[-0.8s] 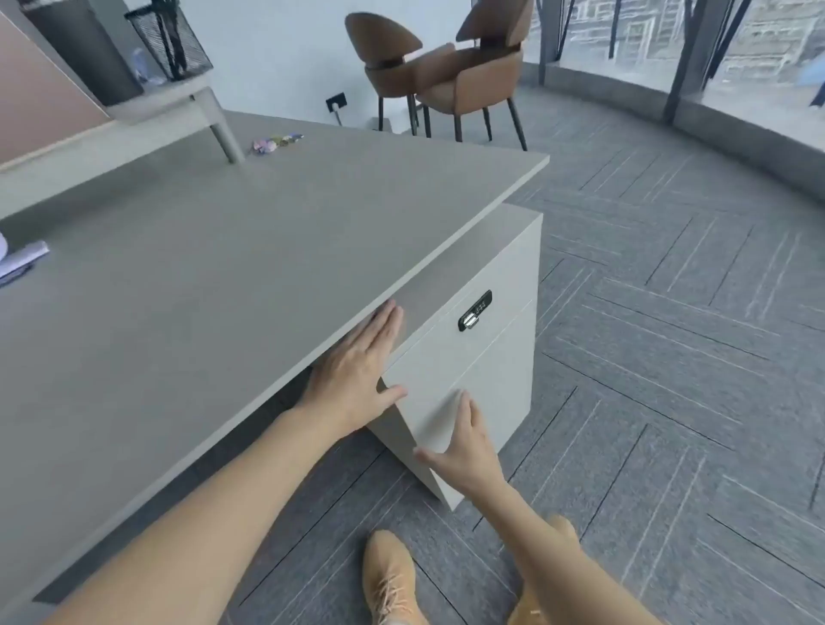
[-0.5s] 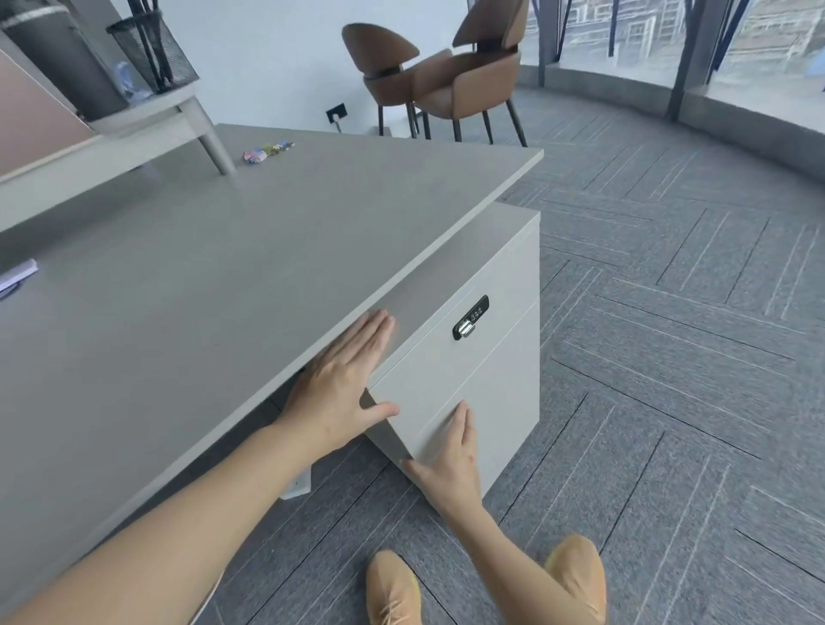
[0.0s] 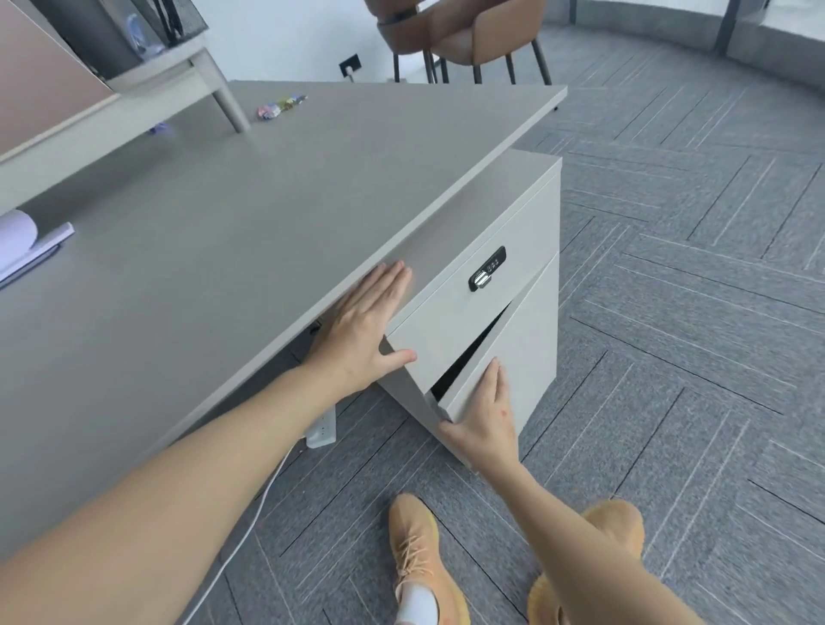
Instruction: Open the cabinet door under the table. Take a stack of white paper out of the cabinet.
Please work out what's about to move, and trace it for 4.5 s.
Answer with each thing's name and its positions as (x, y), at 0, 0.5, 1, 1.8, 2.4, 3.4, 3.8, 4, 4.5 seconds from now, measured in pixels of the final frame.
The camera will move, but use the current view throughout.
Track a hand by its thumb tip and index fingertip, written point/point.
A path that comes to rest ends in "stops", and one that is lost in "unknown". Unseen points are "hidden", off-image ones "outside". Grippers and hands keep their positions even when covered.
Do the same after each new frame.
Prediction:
light grey cabinet door: (518, 350) (537, 364) (576, 380) (618, 352) (655, 332) stops
stack of white paper: hidden (510, 406) (510, 406) (510, 406) (510, 406) (471, 376) (476, 382) (483, 388) (514, 414)
left hand: (414, 350)/(402, 265) (413, 352)/(399, 265) (414, 353)/(399, 264) (410, 355)/(400, 266) (516, 425)/(509, 377) (482, 415)/(479, 427) (496, 437)/(486, 446) (505, 440)/(487, 447) (505, 434)/(510, 450)
right hand: (433, 415)/(496, 358) (509, 455)/(543, 389) (635, 466)/(620, 416) (725, 411)/(763, 344) (673, 422)/(687, 396) (503, 383)/(518, 372) (521, 388)/(524, 380) (528, 390)/(531, 386) (551, 420)/(557, 417)

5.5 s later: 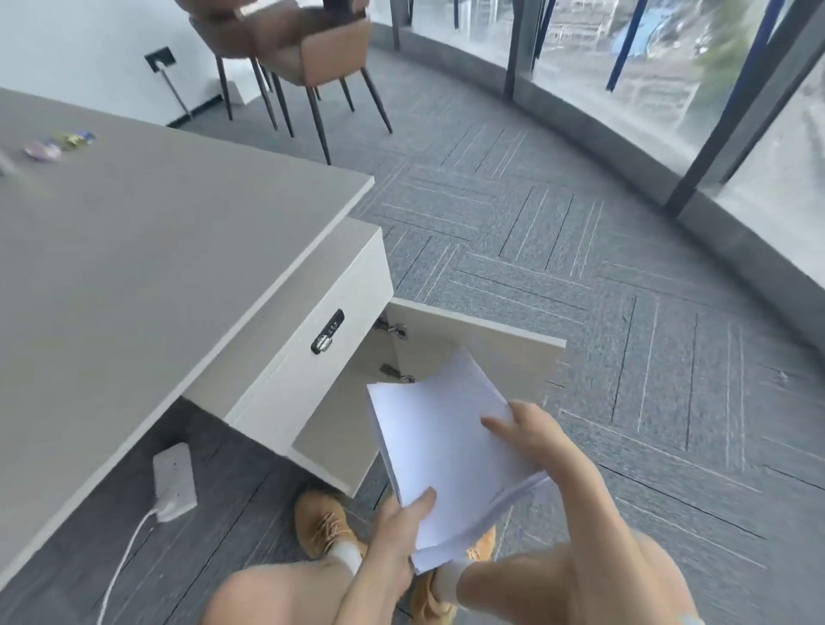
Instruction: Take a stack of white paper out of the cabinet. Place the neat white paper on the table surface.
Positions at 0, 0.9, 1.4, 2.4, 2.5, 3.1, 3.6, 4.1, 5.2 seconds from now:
stack of white paper: (449, 454) hidden hidden outside outside outside outside outside (35, 158)

